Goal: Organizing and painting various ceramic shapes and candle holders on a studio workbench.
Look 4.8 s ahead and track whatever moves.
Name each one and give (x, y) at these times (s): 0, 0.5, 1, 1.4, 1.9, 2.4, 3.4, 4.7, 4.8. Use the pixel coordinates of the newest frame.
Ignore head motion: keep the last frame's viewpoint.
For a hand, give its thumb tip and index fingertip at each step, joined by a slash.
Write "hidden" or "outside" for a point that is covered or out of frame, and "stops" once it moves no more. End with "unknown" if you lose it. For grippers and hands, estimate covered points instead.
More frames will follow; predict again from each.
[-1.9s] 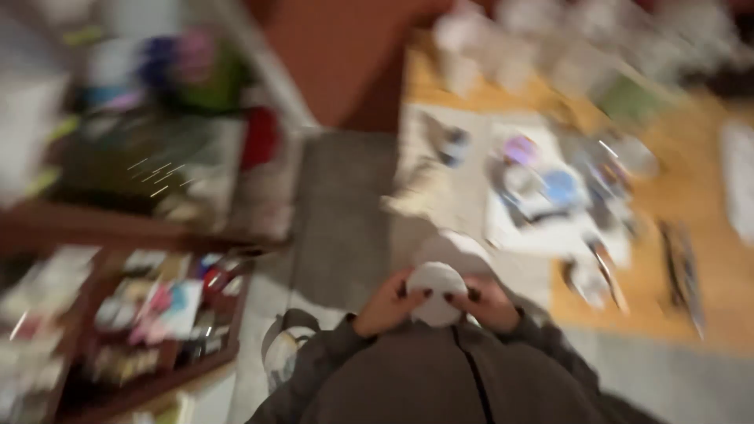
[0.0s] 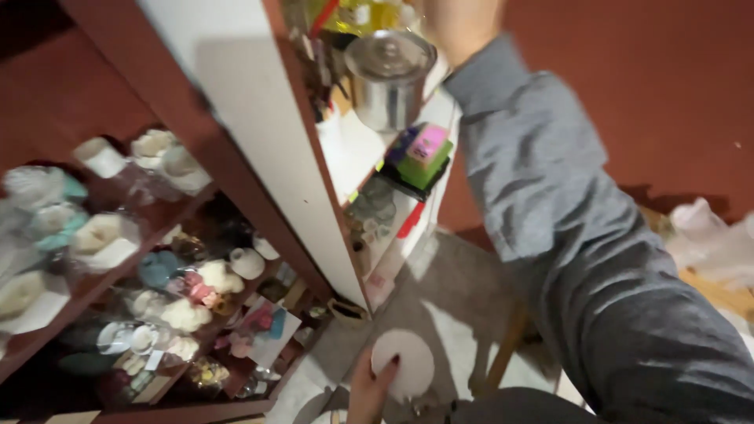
white scallop shell dish: (403, 364) (589, 273) (651, 313) (592, 313) (588, 318) (591, 321) (602, 313) (581, 279) (580, 281)
long red paintbrush: hidden (750, 421) outside (735, 286) (707, 277) (733, 290) outside outside outside
left hand: (393, 360)/(390, 346) (548, 246)/(589, 243) (608, 264)/(666, 275) (571, 272)/(613, 288) (574, 274)/(618, 299) (575, 277)/(622, 302) (573, 269)/(622, 293) (581, 302)/(591, 274) (575, 301)/(586, 277)

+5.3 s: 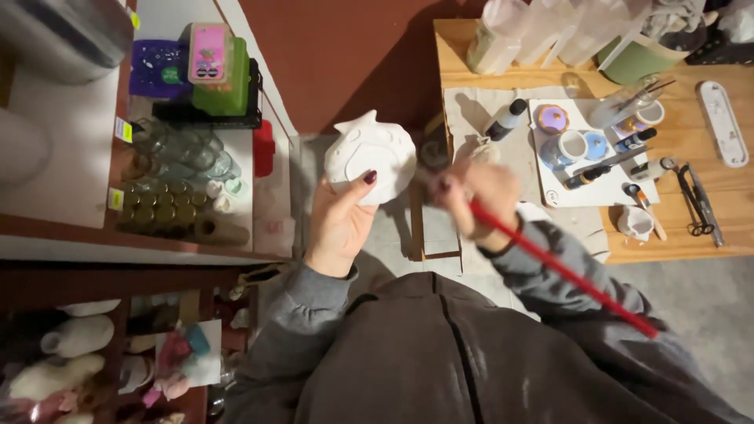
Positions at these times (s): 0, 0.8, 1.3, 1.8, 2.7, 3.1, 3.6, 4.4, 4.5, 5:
white scallop shell dish: (371, 159) (380, 160) (388, 163) (387, 157) (391, 167) (399, 177) (390, 171) (370, 201) (369, 195) (387, 218)
long red paintbrush: (542, 256) (528, 286) (502, 327) (519, 300) (557, 243) (583, 227) (530, 177) (485, 239) (485, 264) (538, 305)
left hand: (370, 178)/(368, 137) (394, 182)/(391, 163) (397, 187)/(396, 166) (328, 164)/(378, 141) (377, 185)/(379, 147) (401, 208)/(400, 177) (379, 196)/(372, 159) (337, 162)/(395, 146) (334, 165)/(386, 140) (368, 256)/(425, 164)
right hand: (444, 187)/(439, 191) (439, 196)/(424, 212) (414, 227)/(423, 235) (410, 206)/(418, 205) (472, 181)/(458, 195) (478, 167)/(465, 177) (447, 155)/(443, 156) (396, 218)/(392, 211) (407, 204)/(407, 196) (439, 246)/(445, 246)

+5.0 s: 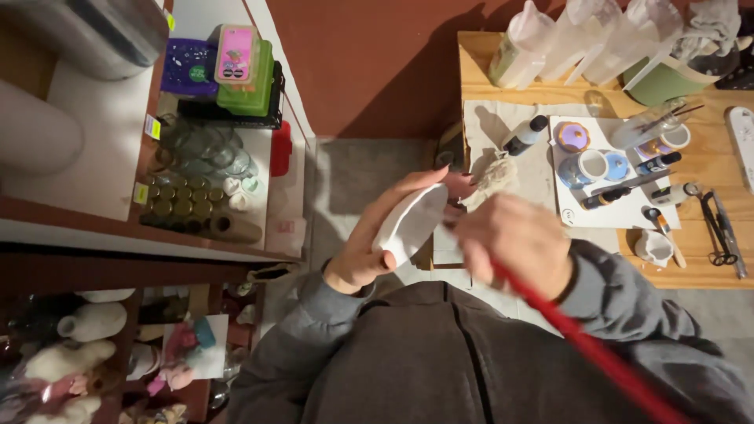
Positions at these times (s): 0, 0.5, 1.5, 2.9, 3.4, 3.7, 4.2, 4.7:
white scallop shell dish: (411, 224) (424, 212) (522, 192) (557, 177) stops
long red paintbrush: (554, 318) (565, 314) (684, 412) (586, 262) (697, 323) (542, 276) (649, 300) (625, 313)
white ginkgo leaf tray: (545, 232) (545, 232) (545, 232) (647, 225) (629, 175) (521, 149) (522, 157) (515, 156)
left hand: (386, 261)/(444, 172) (392, 258)/(445, 177) (497, 204)/(489, 185) (513, 260)/(535, 220) (556, 174)/(569, 161) (501, 123)/(535, 111) (444, 151)/(522, 117) (451, 157)/(537, 111)
right hand: (454, 254)/(460, 255) (464, 290)/(464, 269) (609, 332)/(596, 333) (587, 284)/(579, 274) (666, 293)/(633, 284) (517, 265)/(506, 254) (592, 225)/(581, 208) (563, 235)/(556, 215)

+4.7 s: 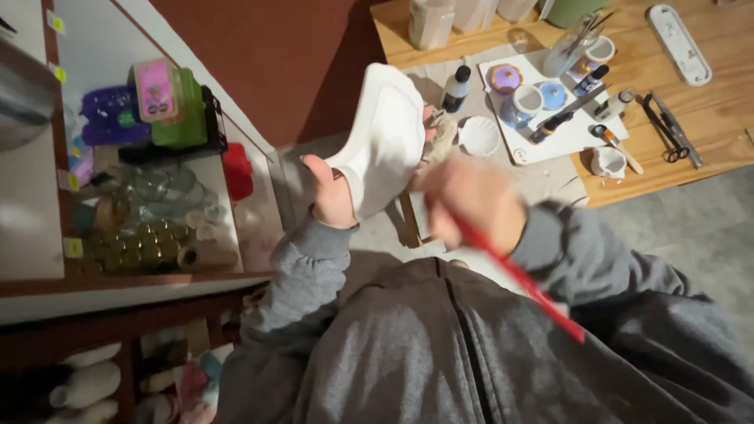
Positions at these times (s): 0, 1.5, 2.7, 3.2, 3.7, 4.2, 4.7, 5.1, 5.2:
long red paintbrush: (501, 261) (423, 197) (479, 232) (473, 271) (514, 250) (496, 216) (459, 267) (544, 201) (506, 249)
white ginkgo leaf tray: (383, 139) (363, 166) (366, 125) (351, 133) (357, 156) (362, 169) (369, 161) (366, 170) (371, 167)
left hand: (297, 161)/(392, 92) (328, 128)/(375, 114) (323, 140)/(336, 105) (310, 154)/(323, 121) (310, 184)/(326, 145) (320, 199)/(334, 156) (329, 194)/(339, 153) (321, 192)/(339, 151) (320, 193)/(338, 151)
right hand: (438, 203)/(421, 187) (407, 189)/(392, 176) (416, 205)/(402, 198) (423, 227)/(404, 219) (439, 186)/(428, 176) (400, 287)/(396, 260) (405, 239)/(402, 222) (454, 161)/(445, 158) (440, 187)/(430, 190)

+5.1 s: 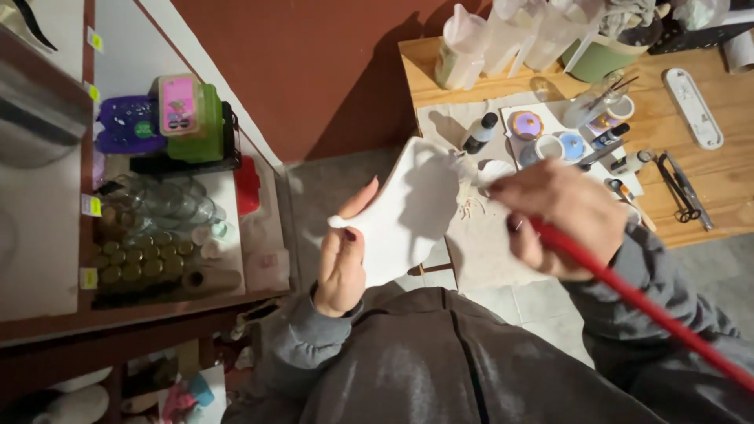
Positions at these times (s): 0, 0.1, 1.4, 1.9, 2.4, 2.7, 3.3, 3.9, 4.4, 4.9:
long red paintbrush: (595, 269) (552, 312) outside (646, 304) (604, 244) (635, 233) (609, 245) (611, 316) (641, 228) (614, 222)
white ginkgo leaf tray: (404, 212) (411, 209) (458, 240) (480, 245) (497, 234) stops
white conch shell candle holder: (623, 212) (623, 212) (623, 212) (623, 212) (608, 220) (630, 202) (444, 185) (414, 217) (417, 225) (422, 246)
left hand: (355, 228)/(373, 186) (354, 229)/(372, 187) (438, 231)/(442, 222) (466, 236)/(463, 234) (461, 233)/(458, 223) (509, 216)/(511, 218) (413, 166)/(448, 148) (371, 201)/(411, 164) (392, 238)/(391, 163) (450, 270)/(404, 189)
right hand: (500, 216)/(491, 211) (485, 240)/(474, 242) outside (631, 274)/(653, 262) (581, 235)/(614, 226) (600, 223)/(637, 216) (536, 211)/(529, 199) (491, 275)/(498, 269) (633, 228)/(624, 215) (557, 216)/(548, 212)

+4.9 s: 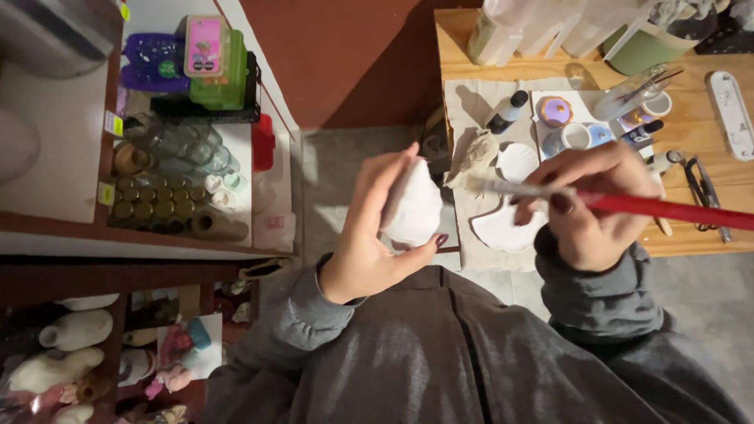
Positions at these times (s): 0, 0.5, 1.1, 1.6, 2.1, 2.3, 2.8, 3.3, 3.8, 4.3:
long red paintbrush: (613, 204) (578, 327) (583, 317) (565, 268) (521, 204) (521, 201) (560, 289) (573, 294) (599, 267) (566, 293)
white conch shell candle holder: (413, 204) (407, 208) (415, 206) (416, 205) (401, 168) (401, 174) (396, 175) (396, 165) (409, 194) (437, 261)
left hand: (440, 238)/(404, 146) (423, 237)/(408, 154) (423, 233)/(413, 155) (431, 227)/(415, 152) (399, 195)/(370, 128) (382, 177)/(379, 132) (376, 169)/(379, 135) (373, 168)/(372, 129) (386, 192)/(393, 147) (409, 276)/(419, 224)
right hand: (556, 193)/(547, 188) (478, 250)/(480, 245) (490, 240)/(487, 234) (510, 176)/(499, 159) (433, 171)/(460, 136) (444, 161)/(462, 131) (454, 209)/(450, 205) (457, 238)/(460, 233) (506, 202)/(506, 205) (497, 289)/(501, 258)

